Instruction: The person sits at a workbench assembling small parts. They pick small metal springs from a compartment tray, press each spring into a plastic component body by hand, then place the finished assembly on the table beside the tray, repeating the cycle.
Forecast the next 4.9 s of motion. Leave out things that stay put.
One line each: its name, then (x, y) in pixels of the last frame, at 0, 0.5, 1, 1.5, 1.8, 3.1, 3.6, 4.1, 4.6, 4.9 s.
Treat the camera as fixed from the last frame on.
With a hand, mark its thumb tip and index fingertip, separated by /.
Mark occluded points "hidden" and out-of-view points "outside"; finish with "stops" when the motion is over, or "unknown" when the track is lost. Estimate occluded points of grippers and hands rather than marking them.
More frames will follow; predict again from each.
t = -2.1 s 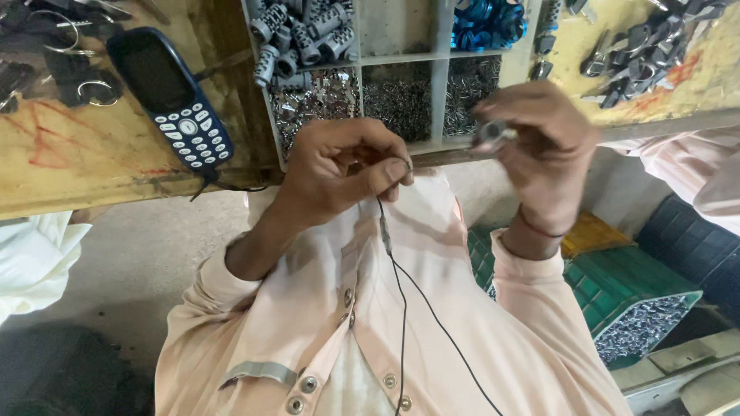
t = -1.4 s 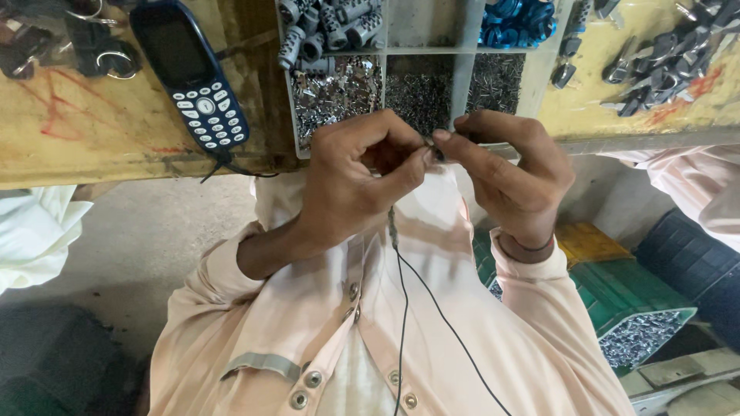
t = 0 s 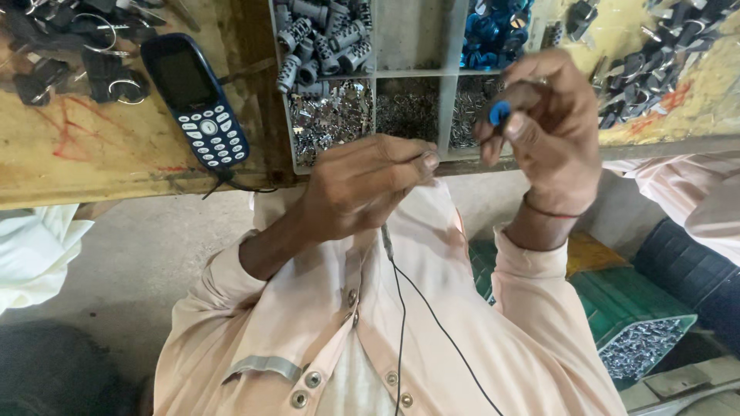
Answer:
blue metal cap: (499, 113) (440, 166) (433, 170) (446, 170) (429, 167) hidden (649, 42) hidden hidden hidden
black keys on a ring with lock cylinder: (554, 36) (554, 36) (554, 36) (531, 129) (455, 140) hidden hidden hidden hidden hidden
left hand: (418, 180)/(427, 169) (425, 182)/(420, 181) (421, 169)/(436, 151) (430, 174)/(445, 148) (419, 176)/(427, 146) (376, 144)/(374, 148) (384, 147)/(376, 147) (386, 144)/(375, 143) (386, 148)/(384, 135) (354, 151)/(348, 136)
right hand: (515, 119)/(516, 87) (451, 168)/(450, 158) (529, 123)/(535, 106) (506, 152)/(546, 139) (449, 165)/(494, 152) (688, 44)/(714, 47) (677, 47)/(658, 58) (670, 59)/(687, 23) (720, 31)/outside (474, 112)/(476, 100)

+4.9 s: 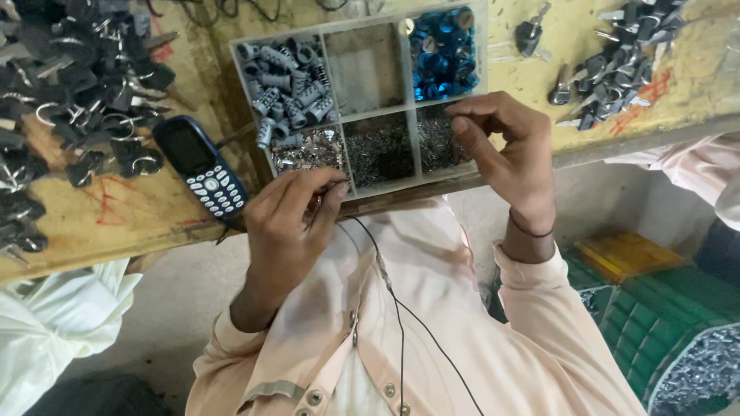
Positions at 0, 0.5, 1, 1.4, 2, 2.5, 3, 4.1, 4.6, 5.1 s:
small metal shutter piece with spring: hidden hidden (341, 186) (392, 169) (394, 179) (383, 183) (388, 178) (388, 175) (393, 185) (379, 203)
left hand: (338, 187)/(329, 175) (320, 187)/(313, 185) (335, 188)/(338, 176) (380, 175)/(382, 160) (379, 186)/(384, 171) (369, 191)/(369, 174) (379, 186)/(383, 176) (381, 186)/(387, 174) (378, 193)/(383, 180) (368, 207)/(374, 200)
right hand: (445, 136)/(444, 125) (381, 166)/(390, 156) (388, 164)/(385, 153) (406, 168)/(404, 163) (398, 179)/(395, 178) (393, 181)/(393, 172) (392, 174)/(392, 154) (400, 179)/(410, 176) (400, 185)/(409, 177) (373, 160)/(360, 141)

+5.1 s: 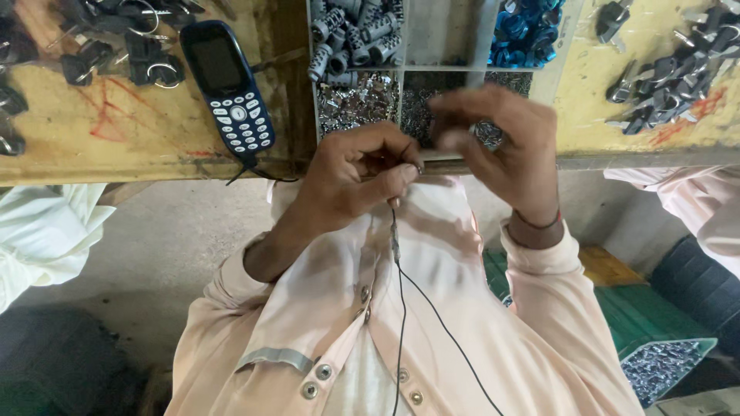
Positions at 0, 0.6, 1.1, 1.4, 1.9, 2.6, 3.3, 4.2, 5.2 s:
black keys on a ring: (612, 20) (612, 20) (612, 20) (612, 20) (612, 20) (612, 20) (612, 20) (612, 20) (468, 157)
grey lock cylinder body: hidden hidden (368, 45) (425, 122) (422, 132) (427, 134) (422, 147) hidden (423, 154)
blue metal cap: hidden hidden hidden hidden hidden hidden (546, 44) hidden (434, 160)
small metal shutter piece with spring: (420, 169) (421, 160) (418, 164) (406, 148) (410, 147) hidden hidden hidden hidden
left hand: (409, 171)/(413, 165) (410, 163)/(414, 158) (408, 170)/(411, 164) (398, 155)/(402, 151) (406, 151)/(398, 150) (420, 156)/(413, 132) (424, 155)/(424, 143) (425, 184)/(431, 163) (429, 158)/(442, 137)
right hand: (428, 120)/(425, 94) (388, 72)/(386, 50) (378, 52)/(378, 26) (430, 131)/(431, 107) (440, 138)/(426, 126) (423, 146)/(432, 127) (539, 46)/(545, 38) (440, 169)/(441, 133) (484, 153)/(485, 134)

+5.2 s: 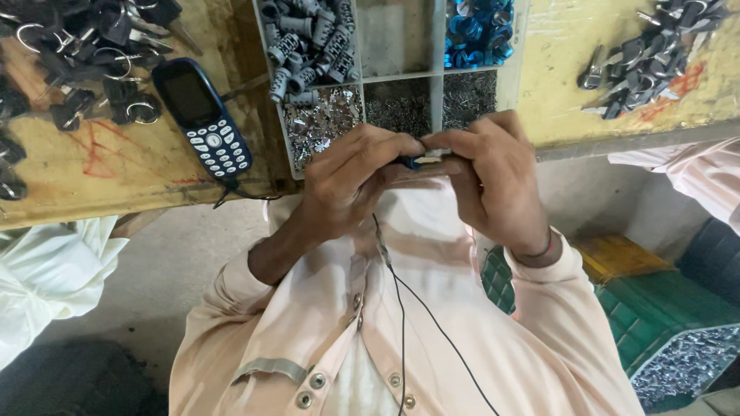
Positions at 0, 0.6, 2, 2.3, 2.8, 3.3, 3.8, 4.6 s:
black keys on a ring: (439, 158) hidden (530, 90) stops
grey lock cylinder body: (400, 159) hidden (529, 40) stops
blue metal cap: (412, 164) hidden (532, 53) stops
small metal shutter piece with spring: hidden hidden hidden (372, 155) (407, 159) (395, 157) (404, 158) (413, 162)
left hand: (403, 163)/(409, 142) (410, 189)/(404, 153) (329, 146)/(324, 139) (368, 159)/(366, 146) (395, 161)/(398, 145) (393, 164)/(392, 153) (400, 164)/(401, 150) (401, 169)/(405, 156)
right hand: (456, 153)/(450, 134) (436, 184)/(410, 150) (413, 120)/(416, 113) (419, 144)/(419, 139) (417, 159)/(414, 155) (447, 130)/(455, 118) (494, 107)/(493, 105) (416, 163)/(430, 155)

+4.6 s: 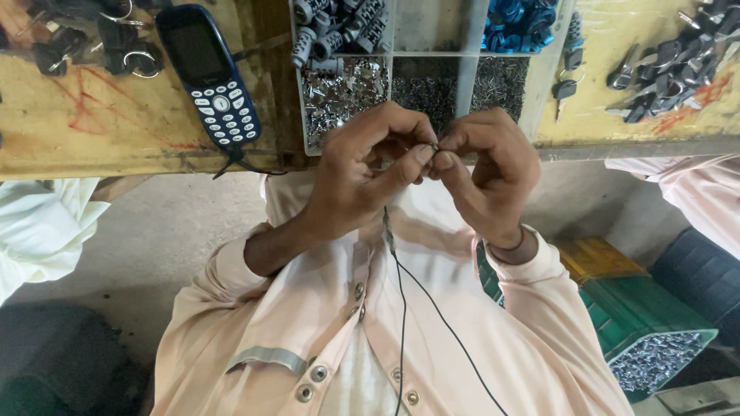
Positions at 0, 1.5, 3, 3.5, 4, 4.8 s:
grey lock cylinder body: hidden (387, 90) (409, 149) (413, 149) (415, 148) (414, 164)
small metal shutter piece with spring: (435, 148) (398, 175) hidden hidden hidden hidden
left hand: (424, 154)/(427, 141) (386, 178)/(389, 168) (405, 160)/(403, 145) (412, 158)/(413, 145) (411, 159)/(413, 148) (425, 175)/(438, 143)
right hand: (437, 150)/(453, 143) (395, 99)/(391, 69) (495, 39)/(505, 32) (518, 6)/outside unknown

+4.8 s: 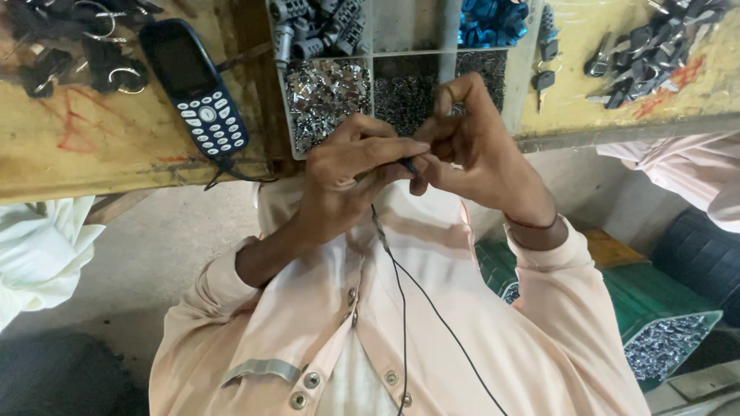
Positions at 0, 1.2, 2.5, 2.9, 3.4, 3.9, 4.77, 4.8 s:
black keys on a ring: (545, 76) (425, 160) hidden hidden hidden hidden hidden hidden
grey lock cylinder body: (547, 20) (426, 187) hidden hidden hidden hidden hidden hidden
blue metal cap: (548, 36) (426, 172) hidden hidden hidden hidden hidden hidden
blue metal cap: (412, 168) (407, 145) hidden hidden hidden hidden hidden hidden
small metal shutter piece with spring: hidden hidden hidden (334, 126) (406, 117) (406, 132) (417, 133) (415, 133)
left hand: (412, 174)/(422, 140) (413, 172)/(404, 159) (340, 129)/(329, 126) (335, 127)/(317, 125) (392, 126)/(396, 108) (394, 140)/(392, 129) (407, 137)/(407, 126) (406, 137)/(408, 127)
right hand: (421, 165)/(441, 116) (408, 196)/(415, 127) (425, 94)/(427, 83) (423, 96)/(424, 94) (414, 120)/(408, 126) (414, 126)/(418, 104) (434, 132)/(441, 127) (429, 136)/(437, 130)

